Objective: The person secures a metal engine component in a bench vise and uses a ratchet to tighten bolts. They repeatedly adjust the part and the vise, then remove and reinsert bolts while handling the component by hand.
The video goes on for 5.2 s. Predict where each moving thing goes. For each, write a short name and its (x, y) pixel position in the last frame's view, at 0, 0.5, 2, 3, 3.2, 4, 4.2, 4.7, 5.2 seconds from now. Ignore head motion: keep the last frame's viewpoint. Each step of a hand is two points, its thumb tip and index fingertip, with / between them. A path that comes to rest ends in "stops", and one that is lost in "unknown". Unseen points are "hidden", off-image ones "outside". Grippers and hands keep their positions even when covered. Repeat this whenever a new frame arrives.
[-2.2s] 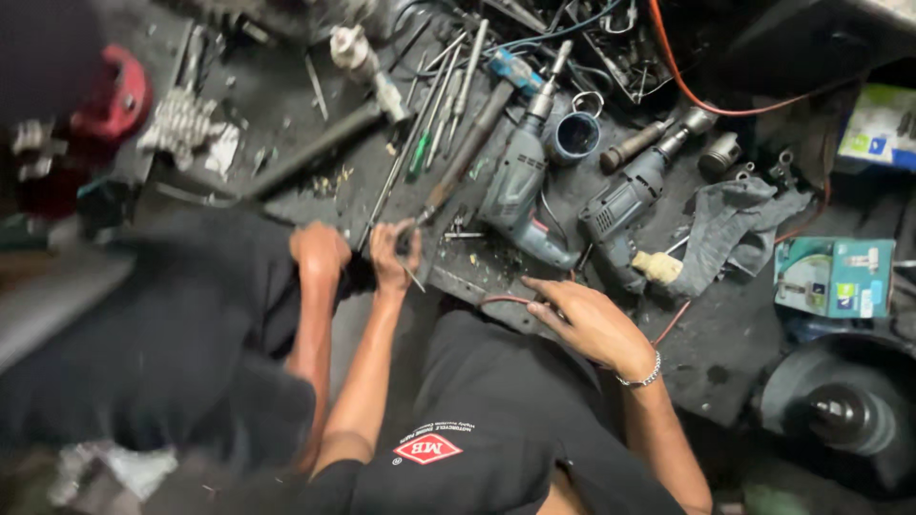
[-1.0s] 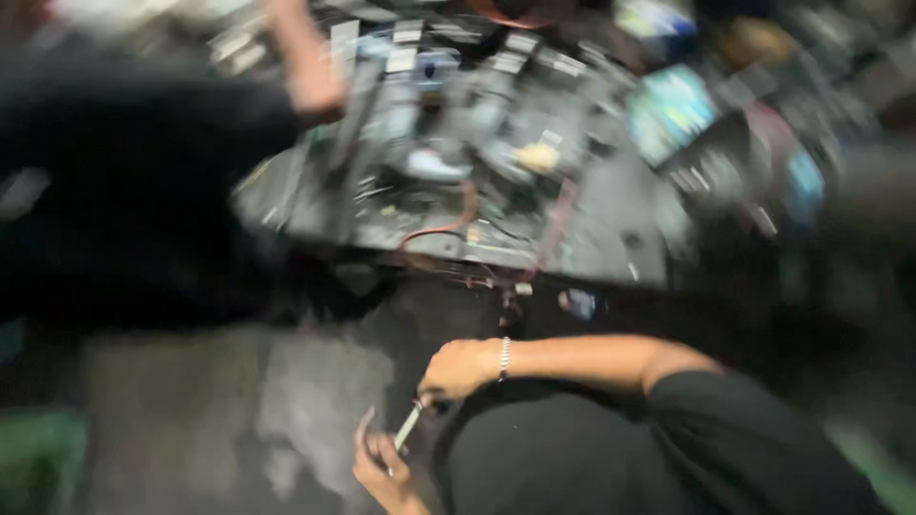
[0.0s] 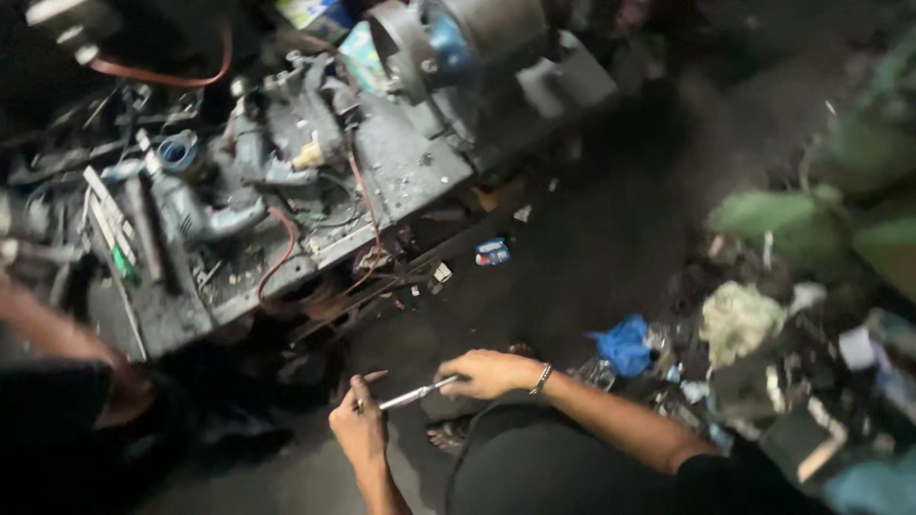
steel T-handle tool: (405, 398) (462, 406) outside outside outside outside outside outside hidden
left hand: (356, 378)/(376, 376) (421, 415)/(447, 407) outside outside outside outside outside unknown
right hand: (444, 391)/(440, 380) (489, 360)/(486, 355) outside outside outside outside outside outside unknown

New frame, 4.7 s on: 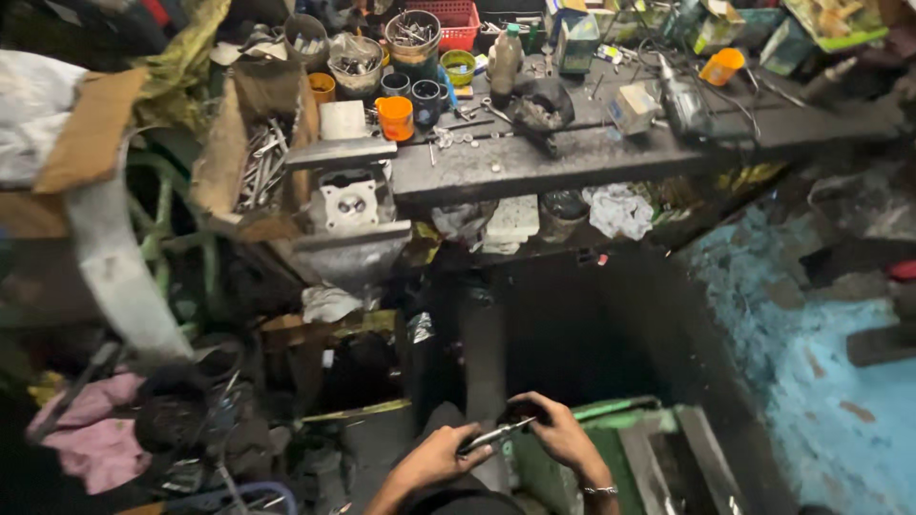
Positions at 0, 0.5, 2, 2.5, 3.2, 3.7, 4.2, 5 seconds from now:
steel T-handle tool: (490, 436) (523, 230) (542, 115) (519, 131) (506, 149) (506, 146) (506, 135) (557, 76)
left hand: (490, 451)/(480, 441) (521, 230)/(518, 223) (545, 120)/(536, 117) (520, 139)/(514, 125) (511, 156)/(501, 142) (510, 152)/(501, 138) (509, 140)/(501, 129) (557, 87)/(550, 70)
right hand: (523, 416)/(512, 400) (556, 234)/(547, 221) (570, 106)/(568, 81) (570, 8)/(565, 6) (548, 38)/(553, 34) (539, 42)/(548, 33) (530, 21)/(539, 14) (577, 72)/(563, 77)

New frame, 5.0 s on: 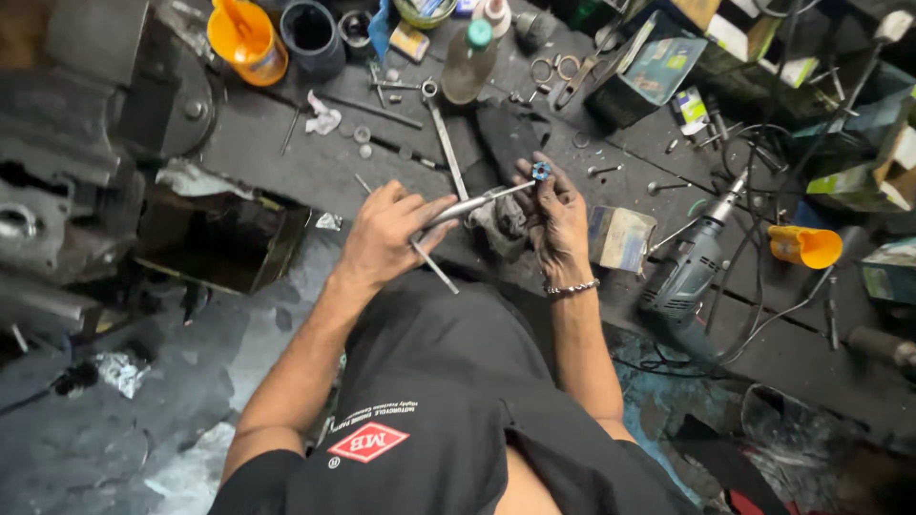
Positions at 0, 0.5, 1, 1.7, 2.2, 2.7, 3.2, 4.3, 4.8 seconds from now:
steel T-handle tool: (455, 210) (417, 285) (284, 406) (108, 482) (77, 436) (81, 356) (117, 350) outside (0, 258)
small blue cutter head: (541, 172) (482, 231) (310, 384) (135, 465) (127, 405) (131, 325) (150, 314) outside outside
left hand: (446, 226)/(448, 196) (417, 310)/(407, 287) (296, 406)/(300, 388) (100, 496)/(117, 475) (75, 444)/(89, 424) (83, 364)/(96, 346) (67, 349)/(124, 337) (53, 383)/outside outside
right hand: (545, 178)/(535, 157) (484, 235)/(476, 222) (330, 389)/(311, 386) (125, 437)/(158, 444) (137, 361)/(169, 397) (141, 283)/(172, 325) (143, 272)/(183, 308) outside (14, 265)/outside

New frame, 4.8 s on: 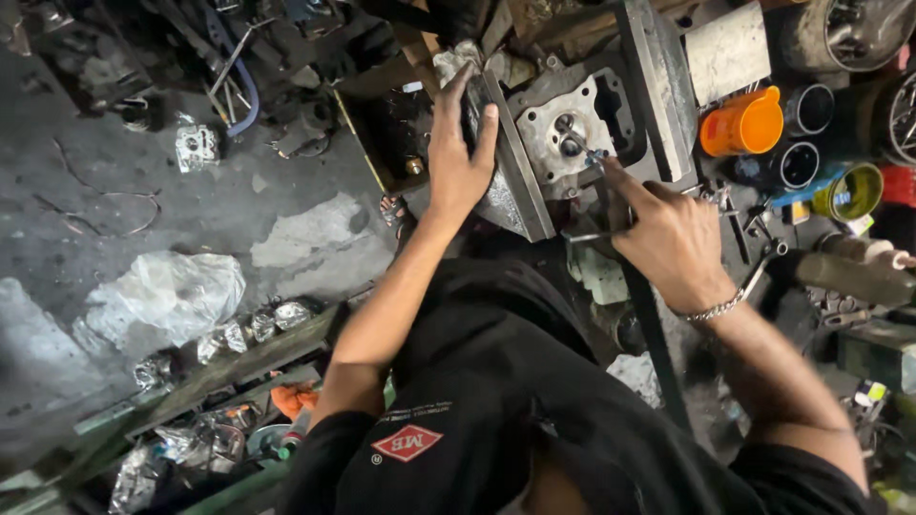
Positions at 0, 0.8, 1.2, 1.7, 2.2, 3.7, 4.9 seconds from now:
steel T-handle tool: (618, 200) (574, 149) (578, 136) (557, 103) (578, 146) (584, 134) (588, 155)
small blue cutter head: (597, 159) (556, 126) (556, 113) (532, 80) (563, 127) (556, 109) (572, 141)
left hand: (492, 110)/(465, 68) (484, 98)/(464, 55) (487, 98)/(462, 53) (486, 101)/(465, 58) (492, 105)/(468, 60) (493, 103)/(473, 60) (526, 157)/(532, 118)
right hand: (616, 210)/(606, 157) (596, 161)/(578, 147) (581, 135)/(585, 136) (606, 121)/(590, 95) (579, 171)/(589, 152) (575, 131)/(568, 144) (583, 195)/(602, 169)

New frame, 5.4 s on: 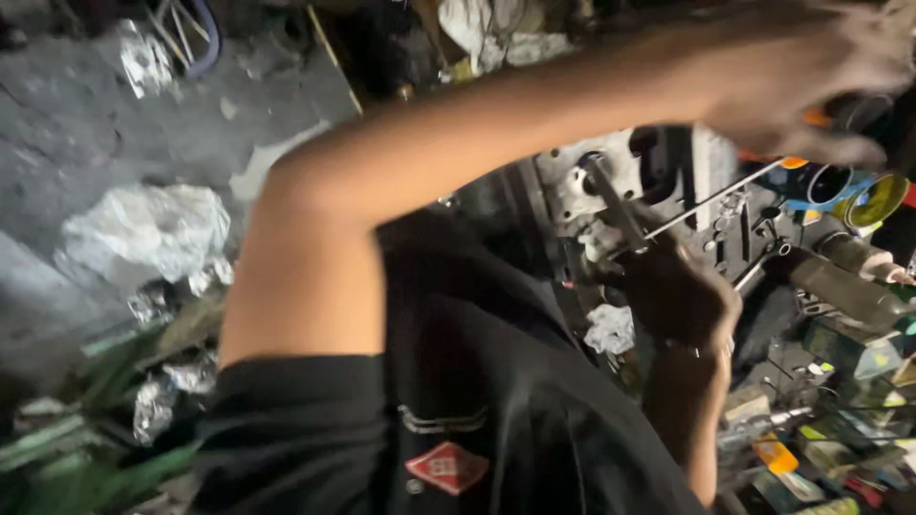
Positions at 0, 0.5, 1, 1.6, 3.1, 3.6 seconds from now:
left hand: (840, 182)/(844, 114) (512, 279)/(496, 264) (703, 166)/(755, 118) (623, 249)/(584, 239) (518, 266)/(506, 240) (779, 139)/outside
right hand: (674, 246)/(633, 219) (607, 251)/(632, 182) (592, 213)/(593, 200) (731, 273)/(757, 227) (606, 253)/(628, 174) (610, 200)/(590, 200)

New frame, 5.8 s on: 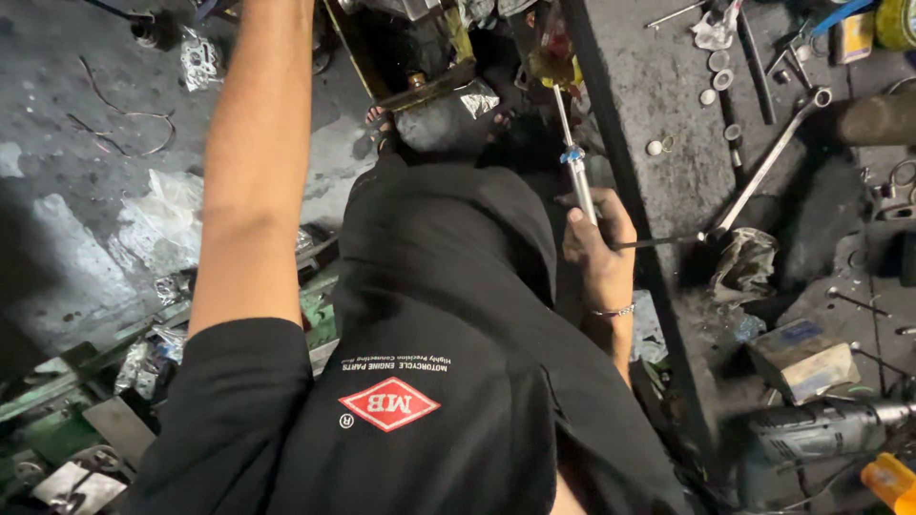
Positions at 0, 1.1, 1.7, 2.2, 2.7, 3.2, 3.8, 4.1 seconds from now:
steel T-handle tool: (582, 193) outside outside outside outside outside outside outside
small blue cutter head: (572, 154) outside outside outside outside outside outside outside
right hand: (575, 210)/(569, 203) outside outside outside outside outside outside outside

